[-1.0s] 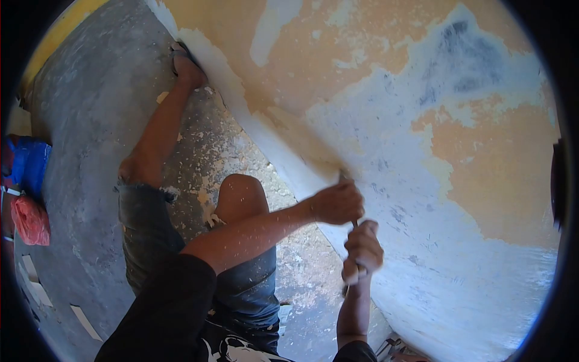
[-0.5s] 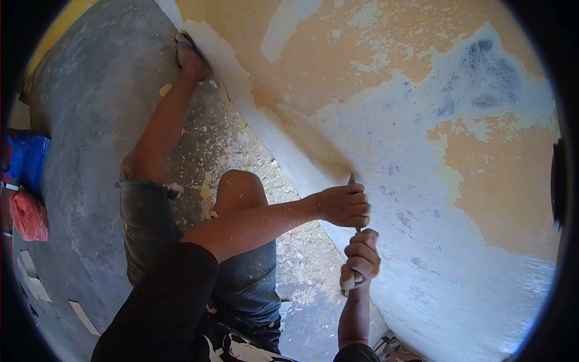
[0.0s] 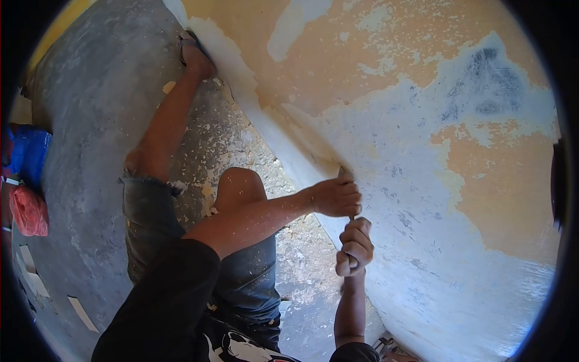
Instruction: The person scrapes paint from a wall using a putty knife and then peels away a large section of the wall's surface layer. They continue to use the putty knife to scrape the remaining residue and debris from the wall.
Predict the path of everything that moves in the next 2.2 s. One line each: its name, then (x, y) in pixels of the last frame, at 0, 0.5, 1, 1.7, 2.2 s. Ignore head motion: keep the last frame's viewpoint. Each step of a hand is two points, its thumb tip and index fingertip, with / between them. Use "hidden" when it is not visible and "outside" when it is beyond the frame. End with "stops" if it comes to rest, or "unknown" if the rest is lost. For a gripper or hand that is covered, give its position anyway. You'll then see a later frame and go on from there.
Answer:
metal putty knife: (351, 218) (347, 220) (346, 229) (338, 221) (309, 230)
left hand: (354, 212)/(355, 207) (350, 212)/(351, 209) (349, 220)/(352, 221) (341, 214)/(343, 211) (310, 215)/(312, 215)
right hand: (340, 250)/(348, 253) (328, 252)/(338, 253) (325, 262)/(336, 261) (325, 250)/(334, 250) (324, 247)/(307, 230)

